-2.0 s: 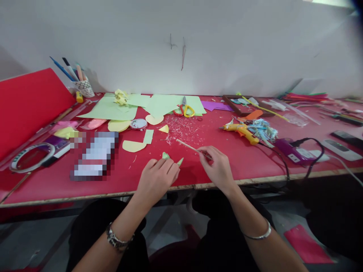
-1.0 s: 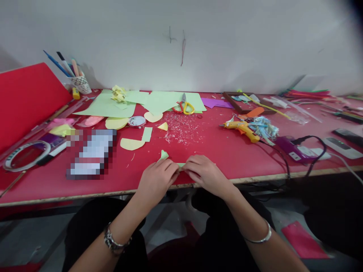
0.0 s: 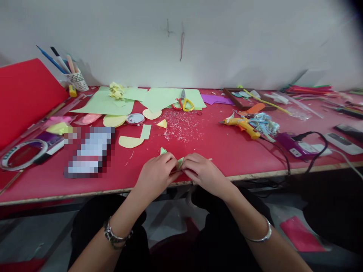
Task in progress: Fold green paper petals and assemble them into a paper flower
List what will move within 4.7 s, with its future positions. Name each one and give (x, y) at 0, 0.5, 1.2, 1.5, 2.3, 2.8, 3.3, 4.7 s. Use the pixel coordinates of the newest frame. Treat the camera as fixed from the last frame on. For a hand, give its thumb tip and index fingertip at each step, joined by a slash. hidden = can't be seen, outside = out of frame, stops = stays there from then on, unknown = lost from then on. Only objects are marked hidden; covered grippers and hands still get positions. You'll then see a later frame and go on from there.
thin wooden stick: (209, 159) (212, 163) (209, 161) (208, 159) (203, 154) (206, 158) (209, 160) (206, 153)
left hand: (179, 171)/(174, 169) (178, 167)/(174, 170) (175, 168)/(173, 170) (176, 169)/(174, 169) (175, 165)/(172, 165) (173, 162)/(170, 164) (173, 160)/(172, 162) (173, 156)/(172, 157)
right hand: (184, 170)/(181, 173) (182, 171)/(181, 172) (181, 168)/(180, 171) (180, 168)/(177, 171) (178, 165)/(175, 166) (178, 161)/(174, 163) (177, 162)/(175, 164) (178, 157)/(176, 160)

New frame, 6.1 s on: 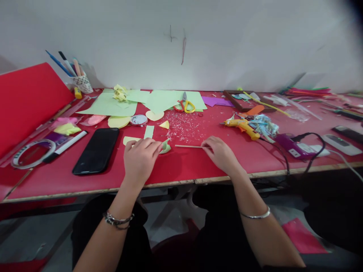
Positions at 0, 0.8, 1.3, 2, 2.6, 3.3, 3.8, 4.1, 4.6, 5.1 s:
folded green paper petal: (165, 147) (179, 152) (176, 155) (173, 158) (175, 161) (178, 170) (177, 172) (178, 175) (184, 156) (184, 157)
left hand: (161, 146)/(162, 147) (176, 154)/(176, 153) (176, 155)/(179, 157) (176, 160)/(176, 156) (177, 162)/(177, 162) (179, 168)/(176, 173) (180, 172)/(176, 176) (180, 174)/(176, 177) (167, 154)/(164, 147) (164, 154)/(164, 154)
right hand: (204, 146)/(201, 149) (183, 156)/(178, 157) (178, 161)/(180, 165) (181, 162)/(180, 152) (181, 163)/(176, 157) (178, 163)/(171, 164) (179, 164)/(175, 166) (178, 166)/(175, 168) (188, 148)/(186, 149) (188, 150)/(187, 152)

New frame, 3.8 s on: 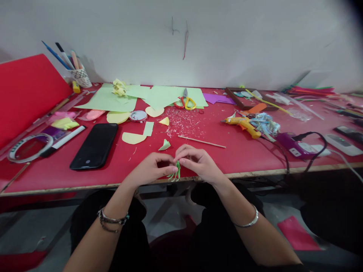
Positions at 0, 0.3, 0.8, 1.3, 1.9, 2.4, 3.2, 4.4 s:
folded green paper petal: (176, 169) (177, 172) (183, 153) (184, 154) (185, 155) (185, 157) (179, 153) (186, 157)
folded green paper petal: (165, 145) (165, 145) (166, 145) (167, 147) (179, 153) (182, 157) (177, 152) (184, 155)
left hand: (179, 169)/(175, 173) (179, 171)/(175, 174) (166, 150)/(163, 144) (164, 151)/(163, 151) (175, 156)/(177, 156) (181, 158)/(185, 157) (175, 154)/(181, 148) (181, 157)/(184, 153)
right hand: (178, 161)/(174, 163) (178, 163)/(174, 165) (187, 145)/(185, 146) (188, 147)/(186, 149) (186, 149)/(186, 151) (186, 159)/(183, 155) (185, 154)/(182, 155) (189, 152)/(186, 153)

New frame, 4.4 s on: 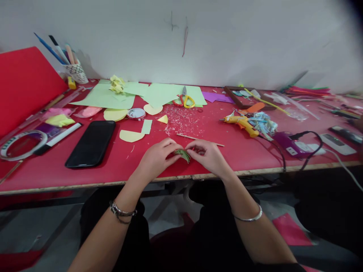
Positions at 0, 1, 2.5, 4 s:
right hand: (188, 151)/(185, 152) (188, 155)/(184, 151) (181, 161)/(178, 151) (182, 153)/(176, 152)

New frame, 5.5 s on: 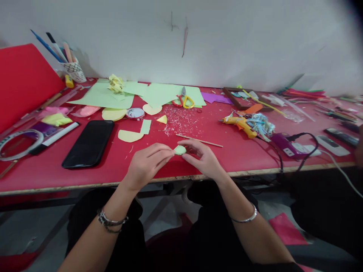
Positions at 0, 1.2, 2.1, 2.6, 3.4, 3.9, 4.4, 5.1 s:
folded green paper petal: (180, 150) (156, 141) (149, 134) (145, 129) (151, 132) (155, 136) (157, 139) (158, 140)
folded green paper petal: (179, 150) (156, 139) (148, 129) (144, 126) (152, 129) (156, 133) (158, 136) (159, 137)
small yellow paper cone: (163, 119) (163, 119) (169, 123) (168, 119) (161, 136) (165, 135) (166, 138) (167, 139)
left hand: (171, 156)/(175, 155) (146, 139)/(147, 138) (138, 133)/(138, 133) (136, 134)/(135, 131) (140, 133)/(140, 131) (144, 137)/(145, 136) (146, 142)/(148, 140) (146, 144)/(151, 143)
right hand: (182, 155)/(177, 144) (184, 135)/(175, 126) (173, 127)/(168, 126) (168, 123)/(169, 121) (159, 144)/(159, 136) (163, 143)/(160, 132) (165, 145)/(163, 132) (169, 141)/(169, 134)

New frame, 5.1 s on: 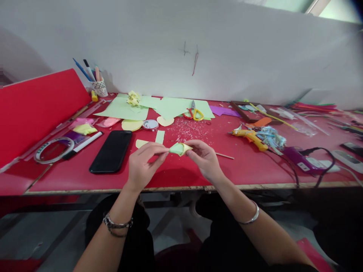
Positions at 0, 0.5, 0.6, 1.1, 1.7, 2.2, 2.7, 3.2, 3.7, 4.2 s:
folded green paper petal: (176, 150) (178, 151) (179, 152) (180, 153) (182, 155) (178, 156) (178, 158) (171, 157) hidden hidden
folded green paper petal: (177, 147) (179, 149) (179, 149) (181, 151) (182, 153) (179, 155) (180, 156) (181, 146) (183, 145) (185, 144)
small yellow paper cone: (185, 149) (186, 149) (187, 149) (186, 150) (185, 150) (182, 154) (181, 160) (181, 157) (184, 149) (191, 146)
left hand: (166, 153)/(170, 152) (169, 157)/(174, 156) (169, 158)/(174, 157) (172, 158)/(175, 157) (174, 159)/(177, 158) (170, 153)/(172, 153) (170, 153)/(171, 152) (185, 163)/(177, 138) (187, 163)/(181, 141) (178, 170)/(176, 159)
right hand: (186, 151)/(185, 144) (188, 152)/(186, 144) (188, 152)/(186, 144) (187, 151)/(185, 144) (188, 151)/(185, 145) (181, 160)/(177, 150) (182, 159)/(175, 156) (183, 155)/(177, 151) (184, 148)/(181, 144) (192, 148)/(189, 141)

